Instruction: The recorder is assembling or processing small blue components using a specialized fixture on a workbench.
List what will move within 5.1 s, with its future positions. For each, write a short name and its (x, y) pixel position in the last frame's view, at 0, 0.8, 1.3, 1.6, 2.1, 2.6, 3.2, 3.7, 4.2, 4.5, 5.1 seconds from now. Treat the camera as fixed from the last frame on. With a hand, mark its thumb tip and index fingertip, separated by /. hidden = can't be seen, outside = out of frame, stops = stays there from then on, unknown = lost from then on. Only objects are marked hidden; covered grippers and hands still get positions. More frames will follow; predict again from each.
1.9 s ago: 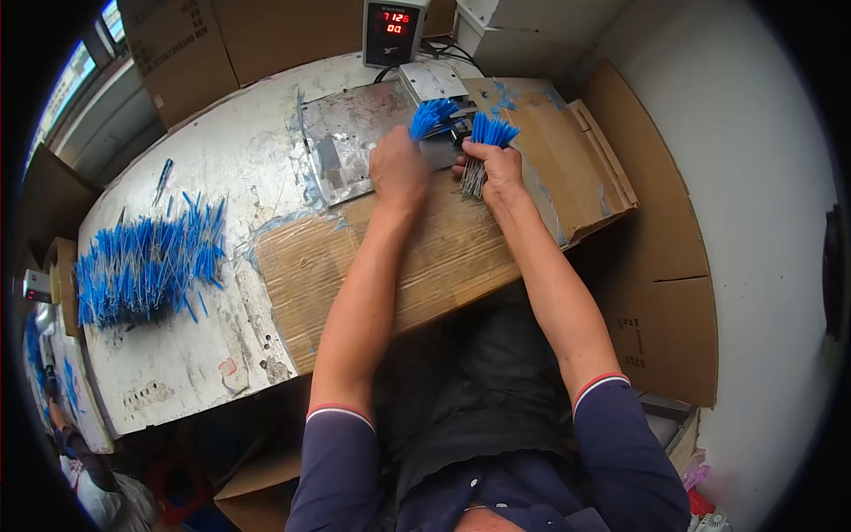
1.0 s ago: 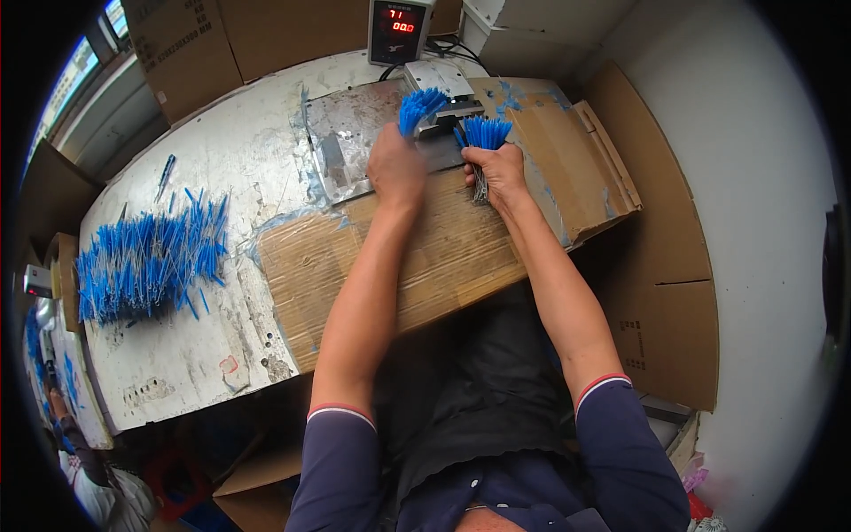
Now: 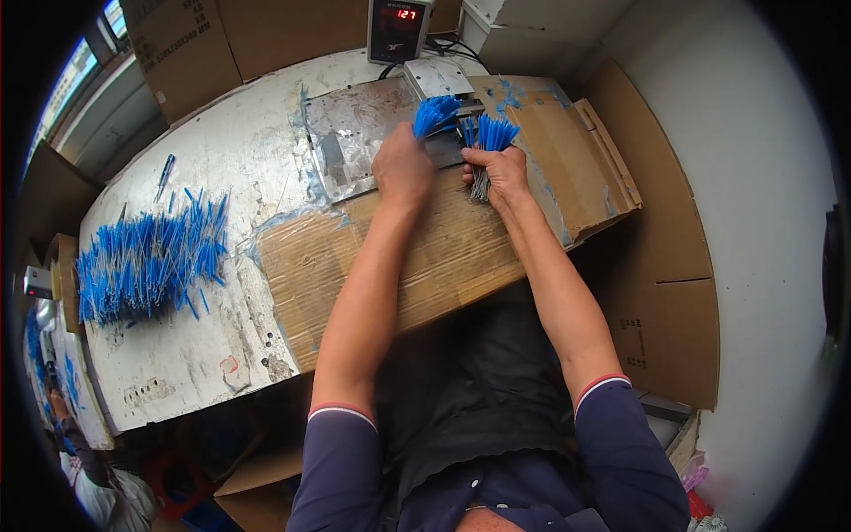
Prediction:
bunch of blue-tipped wires: (428, 120) (417, 114) (432, 121) (432, 122) (420, 114) (419, 114) (416, 114) (431, 121) (424, 119) (414, 109) (424, 117)
left hand: (420, 137)/(411, 134) (400, 138)/(400, 133) (418, 141)/(414, 132) (415, 143)/(413, 133) (406, 141)/(403, 135) (407, 138)/(402, 134) (405, 133)/(401, 126) (413, 144)/(412, 134) (406, 143)/(406, 134) (401, 140)/(398, 137) (412, 142)/(403, 132)

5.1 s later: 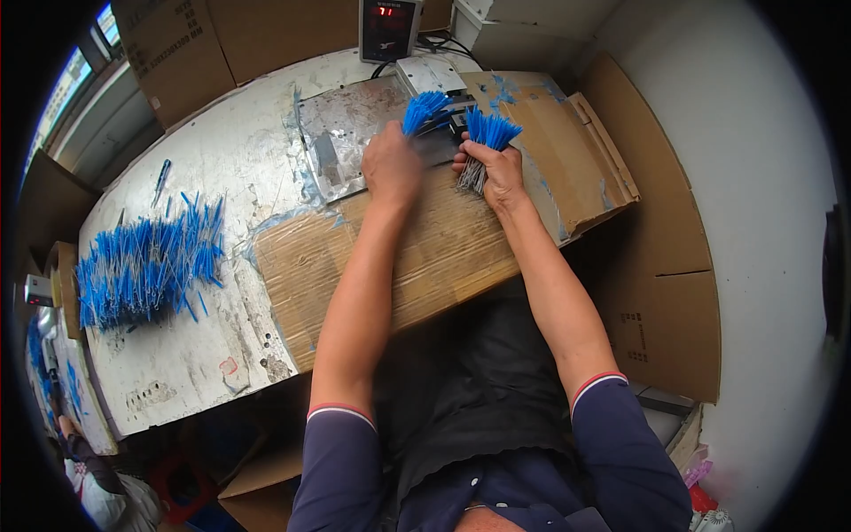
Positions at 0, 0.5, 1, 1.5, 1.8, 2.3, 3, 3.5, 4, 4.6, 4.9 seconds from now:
bunch of blue-tipped wires: (419, 114) (427, 121) (416, 105) (354, 111) (402, 108) (380, 108) (411, 108) (417, 111) (416, 128) (356, 117) (372, 123)
bunch of blue-tipped wires: (484, 146) (486, 149) (458, 153) (498, 150) (460, 147) (477, 135) (480, 137) (491, 145) (490, 149) (472, 128) (468, 120)
left hand: (407, 140)/(398, 130) (412, 141)/(407, 134) (422, 124)/(415, 117) (376, 119)/(378, 123) (420, 124)/(420, 128) (395, 120)/(395, 120) (407, 126)/(396, 127) (409, 134)/(401, 131) (395, 148)/(395, 140) (357, 133)/(353, 134) (385, 146)/(378, 149)
right hand: (467, 142)/(467, 139) (469, 144)/(470, 141) (432, 162)/(439, 158) (479, 138)/(482, 142) (438, 157)/(444, 149) (452, 143)/(462, 139) (457, 137)/(464, 136) (470, 141)/(474, 138) (472, 142)/(476, 141) (459, 129)/(460, 132) (457, 127)/(458, 131)

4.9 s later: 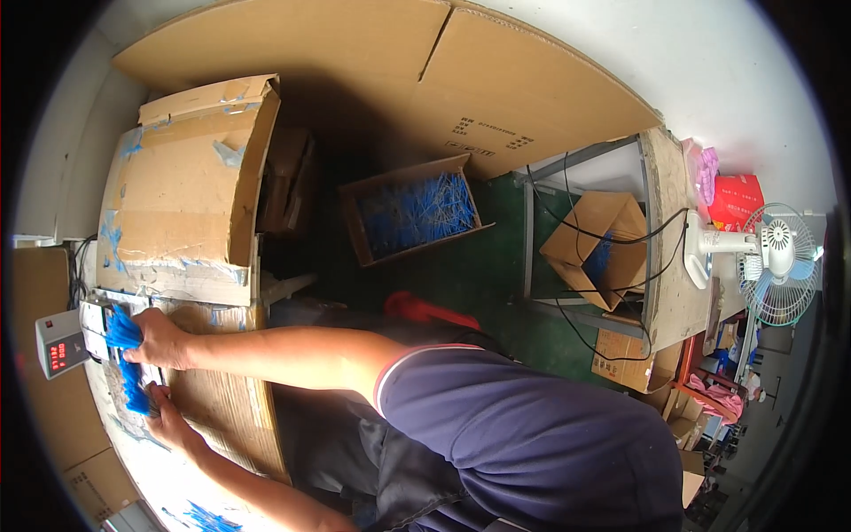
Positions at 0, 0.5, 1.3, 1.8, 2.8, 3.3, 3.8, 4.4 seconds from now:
bunch of blue-tipped wires: (137, 391) (150, 400) (161, 388) (160, 388) (167, 381) (159, 391) (157, 400) (146, 384)
bunch of blue-tipped wires: (128, 334) (145, 323) (149, 316) (146, 323) (150, 318) (148, 320) (148, 323) (146, 327)
left hand: (154, 386)/(158, 382) (166, 394)/(167, 389) (166, 392)/(164, 394) (168, 387)/(176, 387) (175, 382)/(176, 383) (172, 389)/(177, 389) (169, 389)/(173, 394) (164, 380)/(165, 379)
right hand: (132, 353)/(137, 345) (133, 343)/(135, 341) (139, 331)/(136, 328) (138, 343)/(137, 332) stops

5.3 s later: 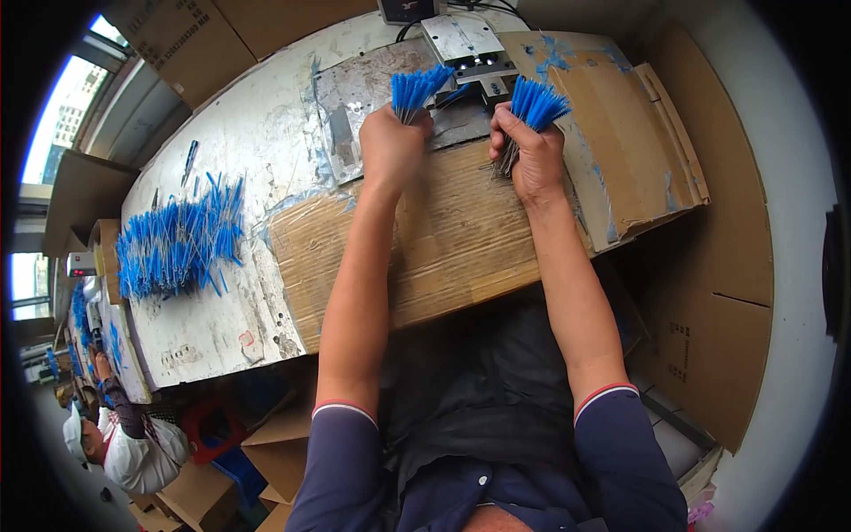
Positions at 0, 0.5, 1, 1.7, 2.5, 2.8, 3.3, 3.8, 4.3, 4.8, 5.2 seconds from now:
bunch of blue-tipped wires: (414, 97) (406, 98) (389, 107) (440, 122) (401, 105) (403, 100) (401, 98) (421, 98) (407, 89) (420, 94) (428, 94)
bunch of blue-tipped wires: (528, 121) (528, 121) (528, 121) (527, 123) (514, 117) (517, 105) (521, 104) (524, 109) (521, 118) stops
left hand: (427, 121)/(420, 120) (416, 122)/(410, 123) (413, 132)/(410, 131) (459, 151)/(454, 147) (418, 111)/(420, 116) (419, 107)/(421, 114) (413, 109)/(409, 110) (424, 115)/(413, 113) (409, 104)/(402, 100) (418, 113)/(411, 104) (416, 113)/(412, 112)
right hand: (502, 111)/(502, 109) (503, 111)/(502, 110) (501, 112)/(503, 111) (500, 112)/(500, 109) (487, 121)/(491, 116) (488, 111)/(497, 109) (487, 107)/(501, 105) (492, 102)/(498, 105) (495, 107)/(501, 108) stops

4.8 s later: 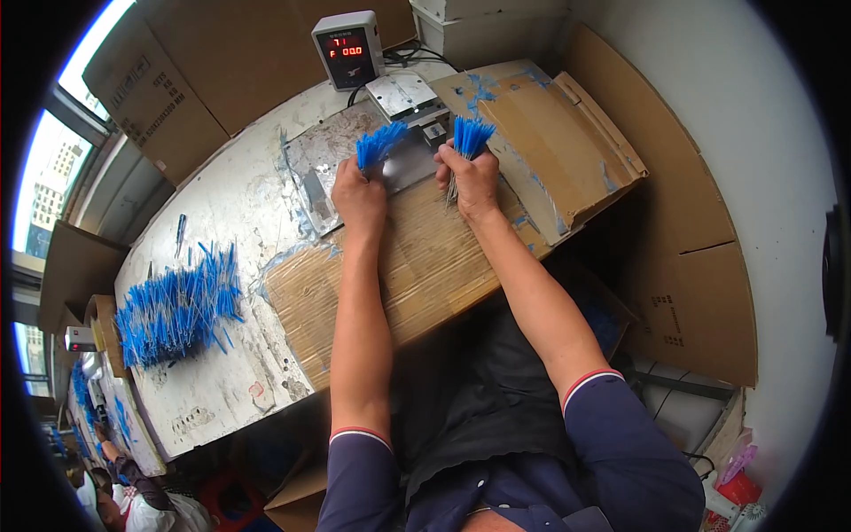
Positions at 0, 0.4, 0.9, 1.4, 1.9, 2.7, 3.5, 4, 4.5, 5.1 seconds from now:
bunch of blue-tipped wires: (375, 149) (382, 148) (347, 164) (364, 166) (374, 170) (356, 166) (347, 159) (347, 160) (394, 141) (402, 138)
left hand: (377, 166)/(370, 159) (375, 166)/(371, 165) (350, 182)/(346, 179) (365, 183)/(363, 179) (371, 187)/(369, 181) (379, 169)/(381, 167) (367, 164)/(365, 163) (363, 166)/(362, 164) (391, 163)/(383, 155) (392, 165)/(392, 156)
right hand: (444, 147)/(449, 146) (441, 148)/(445, 145) (445, 147)/(443, 142) (440, 151)/(440, 145) (443, 147)/(442, 147) (435, 166)/(435, 161) (438, 159)/(445, 157) (432, 155)/(441, 155) (444, 147)/(446, 149) (448, 153)/(451, 148)

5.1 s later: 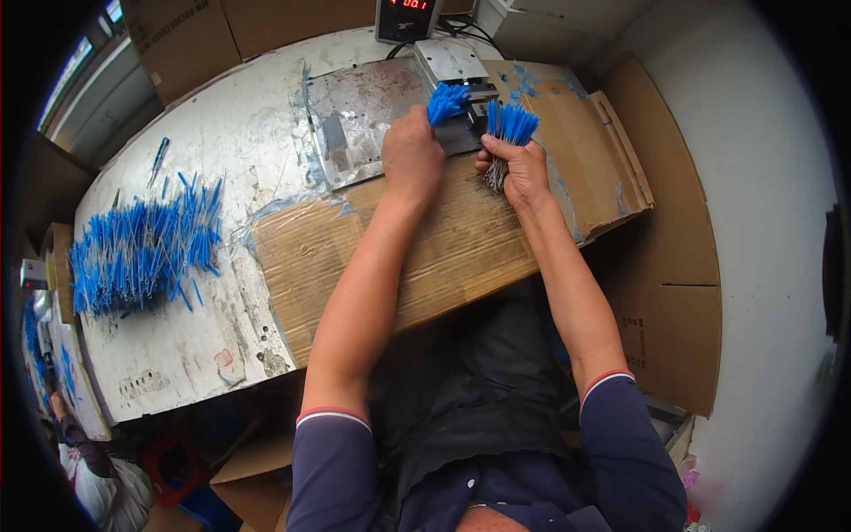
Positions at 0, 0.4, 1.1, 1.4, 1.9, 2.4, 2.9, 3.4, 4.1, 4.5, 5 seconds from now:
bunch of blue-tipped wires: (443, 106) (422, 95) (428, 99) (392, 95) (384, 95) (423, 100) (439, 107) (413, 96) (441, 105) (446, 107) (419, 96)
bunch of blue-tipped wires: (507, 138) (498, 139) (487, 146) (496, 132) (492, 123) (498, 131) (498, 137) (497, 129) (498, 137) (500, 140) (497, 128)
left hand: (423, 131)/(426, 122) (420, 117)/(414, 108) (435, 121)/(430, 111) (407, 111)/(403, 102) (396, 108)/(393, 105) (416, 122)/(412, 113) (417, 129)/(421, 118) (407, 117)/(399, 113) (427, 129)/(420, 116) (422, 132)/(423, 119) (411, 117)/(404, 117)
right hand: (486, 135)/(488, 132) (478, 137)/(483, 135) (465, 152)/(469, 146) (475, 133)/(483, 131) (468, 126)/(479, 124) (479, 127)/(483, 126) (476, 140)/(485, 138) (474, 133)/(482, 135) (481, 129)/(481, 130) (476, 140)/(483, 138) (471, 131)/(484, 129)

